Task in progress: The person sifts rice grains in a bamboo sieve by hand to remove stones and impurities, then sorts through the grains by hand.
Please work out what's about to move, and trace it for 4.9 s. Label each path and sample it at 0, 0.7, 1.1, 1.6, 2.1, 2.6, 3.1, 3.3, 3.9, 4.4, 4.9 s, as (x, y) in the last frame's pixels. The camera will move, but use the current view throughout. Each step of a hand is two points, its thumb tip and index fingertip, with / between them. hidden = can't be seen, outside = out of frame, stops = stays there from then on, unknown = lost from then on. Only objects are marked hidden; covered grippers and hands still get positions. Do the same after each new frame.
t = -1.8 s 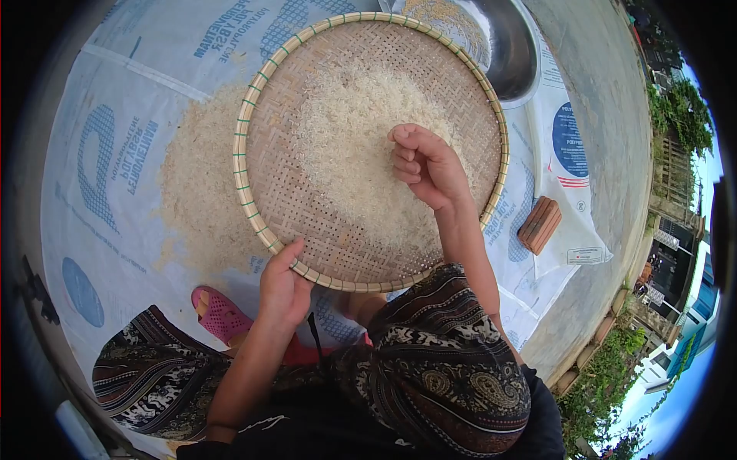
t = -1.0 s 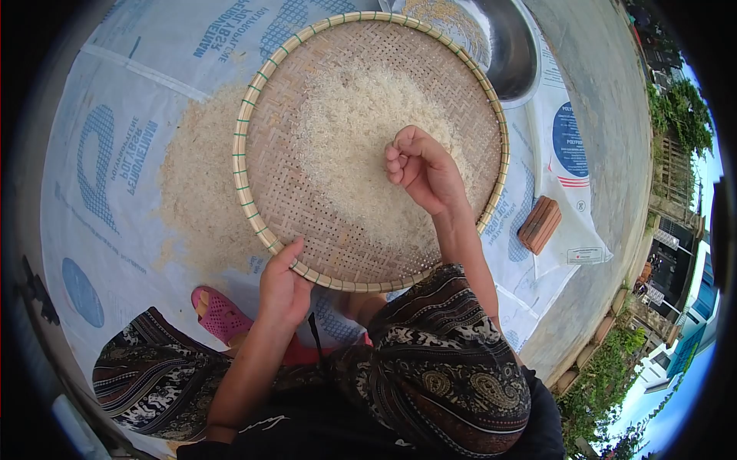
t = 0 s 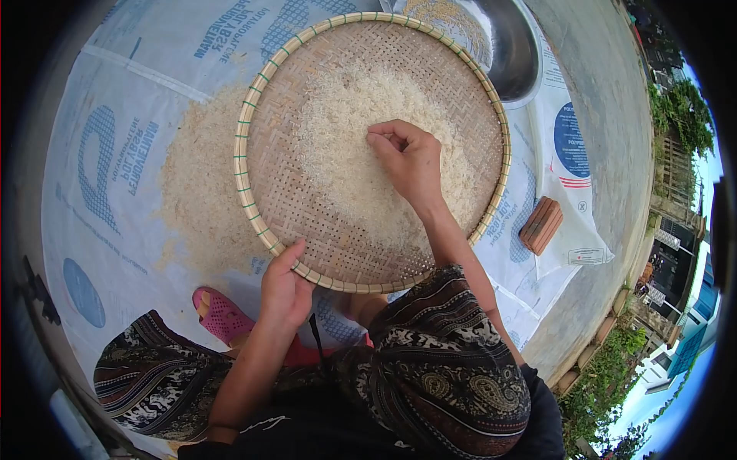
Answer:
right hand: (376, 138)/(377, 132) (391, 140)/(383, 140) (394, 146)/(387, 141) (366, 153)/(367, 146) (390, 121)/(388, 117) (380, 114)/(383, 109) (399, 108)/(393, 112) (401, 112)/(395, 115) (388, 137)/(389, 127) (390, 132)/(392, 129) (389, 130)/(392, 128)

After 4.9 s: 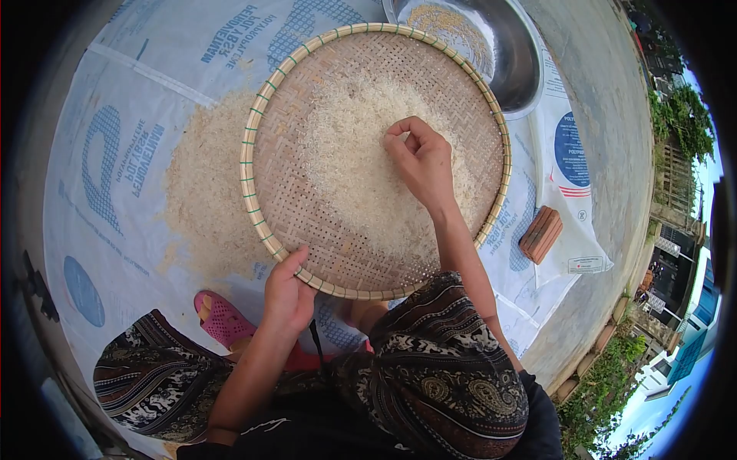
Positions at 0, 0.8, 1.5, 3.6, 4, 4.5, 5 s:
right hand: (393, 140)/(395, 138) (407, 123)/(403, 134) (389, 121)/(390, 120) (461, 128)/(462, 129) (426, 137)/(427, 130) (426, 136)/(427, 131) (424, 131)/(424, 126)

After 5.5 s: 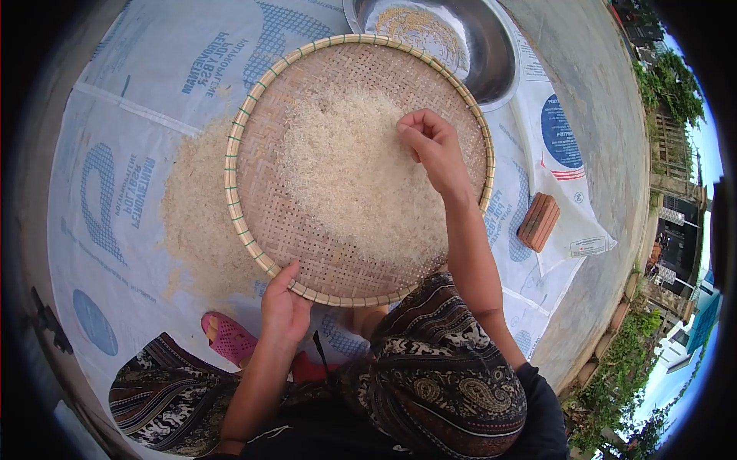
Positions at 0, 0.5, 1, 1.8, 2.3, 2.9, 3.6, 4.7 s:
right hand: (406, 132)/(404, 131) (404, 142)/(406, 136) (409, 140)/(409, 138) (407, 134)/(409, 129) (427, 131)/(426, 131) (444, 131)/(444, 128) (410, 136)/(410, 130) (406, 133)/(408, 132)

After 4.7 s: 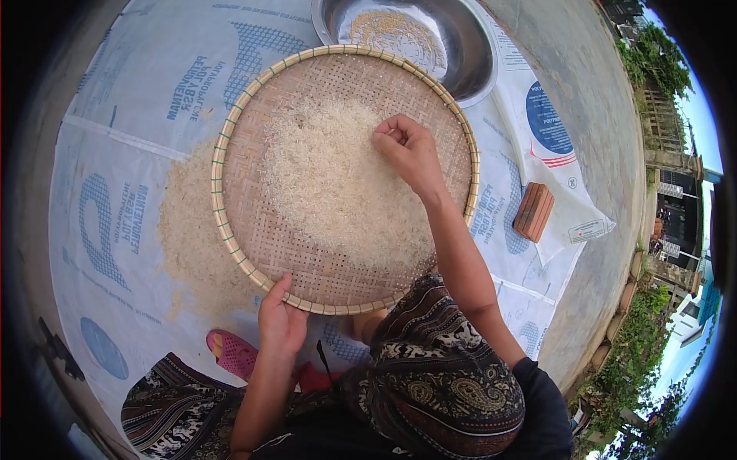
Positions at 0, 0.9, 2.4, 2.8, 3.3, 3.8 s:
right hand: (383, 139)/(386, 137) (385, 150)/(386, 143) (387, 160)/(388, 153) (397, 149)/(395, 150) (414, 126)/(398, 128) (469, 91)/(457, 87)

